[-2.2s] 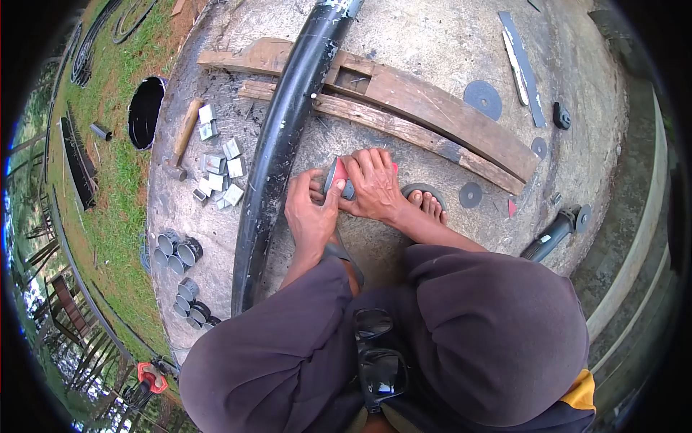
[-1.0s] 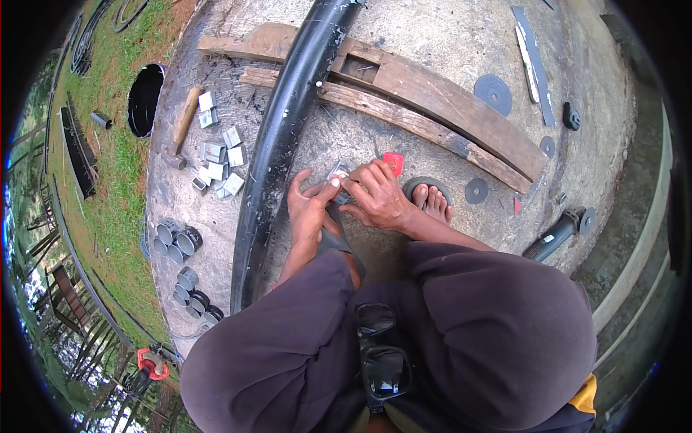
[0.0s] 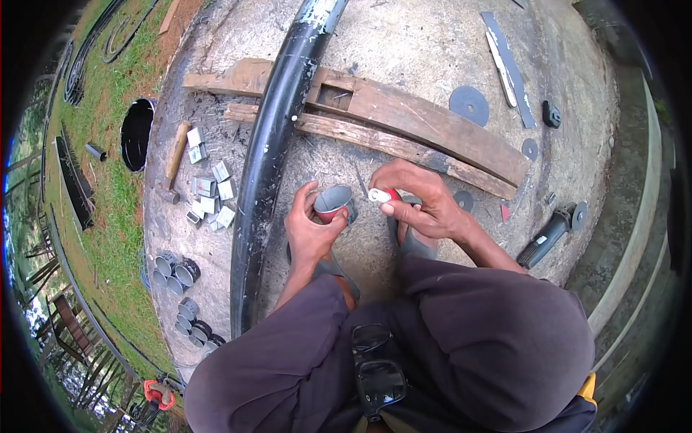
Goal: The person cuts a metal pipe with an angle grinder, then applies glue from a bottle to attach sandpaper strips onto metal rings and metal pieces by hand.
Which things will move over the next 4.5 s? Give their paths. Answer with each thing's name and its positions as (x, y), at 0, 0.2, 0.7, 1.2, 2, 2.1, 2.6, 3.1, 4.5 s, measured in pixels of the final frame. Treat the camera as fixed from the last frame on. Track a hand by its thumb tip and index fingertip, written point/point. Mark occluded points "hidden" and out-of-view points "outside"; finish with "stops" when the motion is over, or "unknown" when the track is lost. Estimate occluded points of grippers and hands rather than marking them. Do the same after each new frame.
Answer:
metal pipe ring: (334, 204) (331, 189) (329, 189) (329, 189) (329, 191) (329, 191) (329, 189) (332, 188) (347, 183)
red sandpaper strip: (328, 215) (328, 208) hidden hidden (319, 215) (318, 214) (319, 198) (330, 190) (347, 179)
red glue bottle: (389, 196) (411, 161) (389, 197) (376, 249) (348, 183) (354, 182) (368, 180) (368, 199) (392, 177)
small white bottle cap: (376, 195) (379, 152) (370, 194) (359, 251) hidden hidden hidden hidden hidden
left hand: (342, 212)/(316, 181) (340, 206)/(318, 175) (340, 216)/(311, 183) (351, 248)/(340, 256) (331, 217)/(304, 187) (335, 214)/(309, 185) (342, 198)/(305, 171) (346, 194)/(315, 172) (344, 197)/(333, 179)
right hand: (384, 208)/(374, 191) (393, 168)/(387, 149) (381, 204)/(380, 191) (364, 266)/(366, 251) (346, 207)/(329, 169) (346, 209)/(329, 168) (347, 201)/(343, 168) (351, 203)/(352, 185) (371, 179)/(376, 163)

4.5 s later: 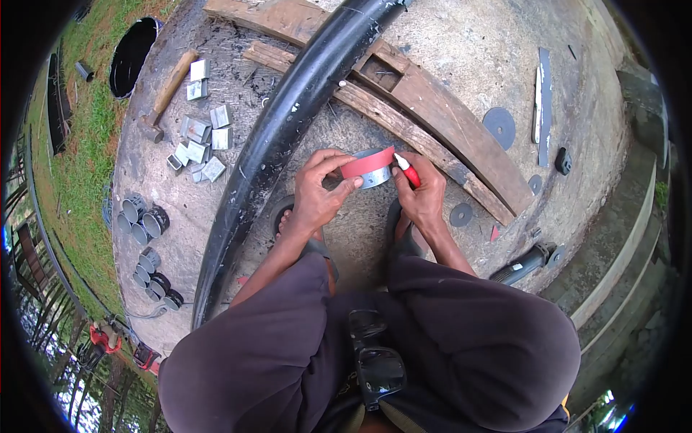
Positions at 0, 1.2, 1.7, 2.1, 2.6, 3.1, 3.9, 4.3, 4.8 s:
metal pipe ring: (371, 170) (380, 171) (362, 177) (361, 178) (358, 179) (358, 178) (360, 171) (357, 169) (347, 180)
red sandpaper strip: (367, 163) (374, 160) (373, 179) (375, 180) (377, 183) (375, 183) (373, 179) (367, 174) (353, 174)
red glue bottle: (410, 173) (400, 166) (403, 177) (407, 181) (407, 184) (404, 183) (393, 181) (380, 182) (368, 198)
left hand: (360, 182)/(353, 159) (363, 173)/(364, 158) (355, 201)/(363, 174) (356, 203)/(365, 174) (359, 209)/(365, 181) (355, 207)/(361, 181) (346, 199)/(359, 181) (345, 197)/(354, 184) (338, 199)/(339, 162)
right hand: (391, 170)/(400, 156) (373, 175)/(387, 145) (377, 192)/(380, 156) (379, 193)/(385, 156) (369, 202)/(382, 159) (366, 204)/(379, 160) (363, 197)/(376, 155) (359, 196)/(370, 158) (352, 205)/(358, 174)

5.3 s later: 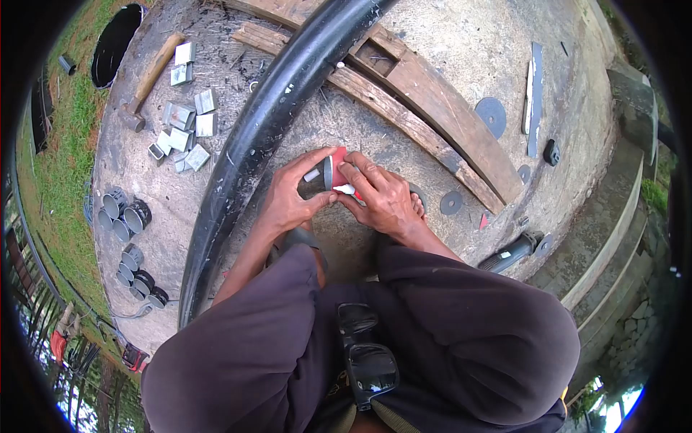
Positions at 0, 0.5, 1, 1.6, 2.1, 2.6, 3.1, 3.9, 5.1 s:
metal pipe ring: (339, 170) (335, 173) (335, 174) (334, 171) (335, 171) (336, 174) (342, 189) (350, 190) (356, 191)
red sandpaper strip: (338, 166) (331, 170) (330, 176) (328, 170) (325, 167) (329, 172) (335, 194) (350, 204) (363, 215)
red glue bottle: (357, 194) (346, 197) (345, 197) (345, 198) (344, 199) (343, 199) (375, 186) (419, 176) (399, 174)
left hand: (334, 201)/(334, 147) (325, 205)/(330, 149) (320, 199)/(330, 155) (321, 201)/(315, 158) (324, 202)/(314, 161) (319, 203)/(321, 158) (325, 214)/(330, 183) (330, 223)/(350, 202) (338, 219)/(365, 203)
right hand: (341, 197)/(344, 167) (339, 201)/(335, 174) (343, 201)/(333, 173) (348, 202)/(328, 175) (349, 202)/(327, 176) (348, 198)/(331, 176) (349, 193)/(361, 163) (407, 186)/(405, 159) (357, 193)/(378, 149)

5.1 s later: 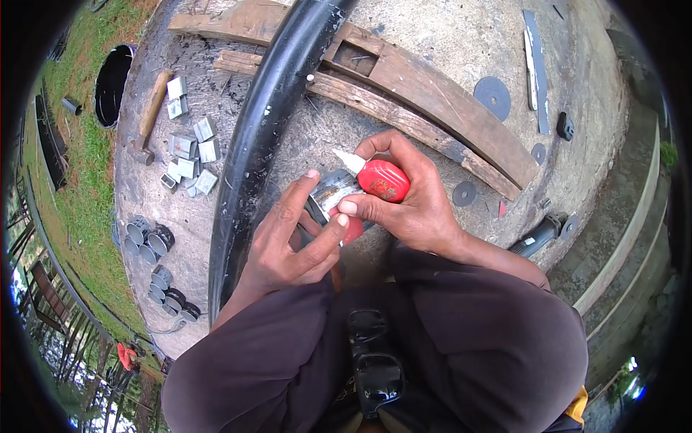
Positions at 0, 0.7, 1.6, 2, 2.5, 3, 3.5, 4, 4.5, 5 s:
metal pipe ring: (339, 202) (344, 198) (335, 199) (340, 202) (333, 206) (338, 247) (342, 257) (344, 255) (349, 258) (350, 260)
red sandpaper strip: (349, 225) (347, 217) (329, 208) (339, 206) (340, 217) (354, 250) (357, 266) stops
red glue bottle: (381, 180) (384, 170) (382, 183) (389, 183) (417, 179) (382, 222) (385, 232) (382, 234) (386, 244) (392, 252)
left hand: (332, 230)/(348, 214) (339, 228)/(342, 209) (337, 236)/(326, 202) (334, 239)/(339, 199) (319, 239)/(339, 217) (333, 262)/(366, 263) (330, 267)/(363, 270) (337, 267)/(366, 269) (343, 274)/(369, 276) (349, 276)/(368, 283)
right hand: (338, 206)/(356, 158) (338, 190)/(367, 142) (338, 218)/(357, 144) (349, 211)/(366, 149) (401, 195)/(399, 160) (361, 252)/(365, 229) (367, 262)/(364, 242) (366, 264)/(360, 239) (368, 271)/(364, 251) (373, 276)/(373, 255)

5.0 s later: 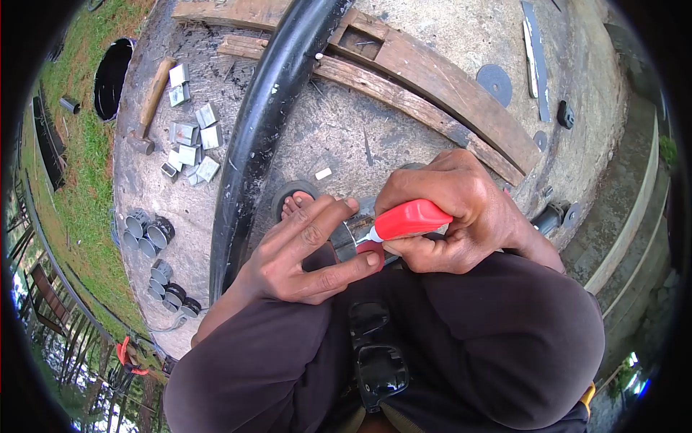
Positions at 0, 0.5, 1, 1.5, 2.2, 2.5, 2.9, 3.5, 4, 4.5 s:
metal pipe ring: (364, 233) (366, 229) (357, 194) (350, 143) stops
red sandpaper strip: (370, 251) (369, 251) (354, 216) (347, 158) (319, 198) stops
red glue bottle: (410, 220) (416, 219) (455, 129) (421, 135) (430, 147) (439, 144) (444, 146) (440, 144) (438, 150) (396, 170)
square metal tube piece: (186, 133) (186, 133) (186, 133) (186, 133) (186, 133) (186, 133) (186, 133) (186, 133) (185, 143) (325, 160)
left hand: (360, 255)/(384, 257) (363, 258)/(384, 257) (342, 228)/(361, 221) (346, 166)/(349, 152) (312, 198)/(301, 200) (178, 176)/(161, 161) (180, 192)/(162, 184) (194, 166)/(167, 158) (192, 142)/(173, 142) (351, 175)/(303, 148)
right hand: (391, 246)/(390, 224) (396, 247)/(395, 222) (434, 146)/(424, 120) (405, 140)/(409, 120) (416, 147)/(421, 135) (419, 138)/(426, 134) (428, 137)/(427, 131) (426, 137)/(423, 127) (425, 143)/(421, 131) (365, 179)/(368, 159)

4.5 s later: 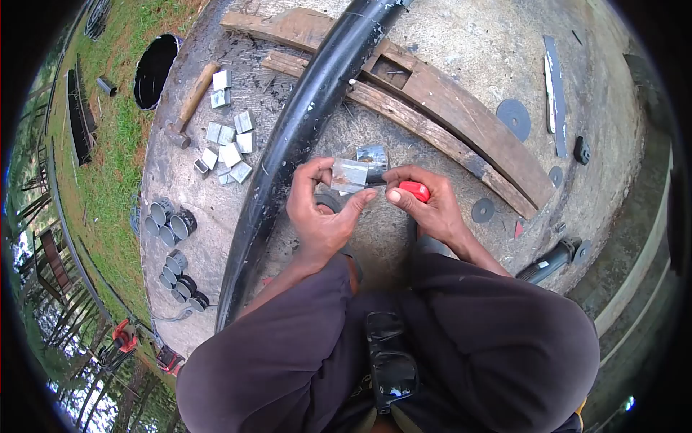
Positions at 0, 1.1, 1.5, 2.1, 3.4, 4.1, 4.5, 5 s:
metal pipe ring: (372, 160) (369, 140) (373, 157) (376, 164) stops
red sandpaper strip: (330, 201) (359, 198) (354, 199) (346, 200) (353, 206) (355, 208) (355, 206) (354, 202)
red glue bottle: (412, 192) (418, 169) (421, 174) (406, 184) (401, 194) stops
square metal tube piece: (349, 175) (391, 170) (394, 173) (382, 185) stops
left hand: (371, 192)/(331, 162) (364, 156)/(358, 153) (365, 181)/(357, 169) (365, 185)/(359, 173) (368, 197)/(359, 179) stops
right hand: (383, 197)/(388, 180) (401, 176)/(406, 159) (404, 183)/(407, 164) (393, 192)/(397, 173) (387, 196)/(395, 184) stops

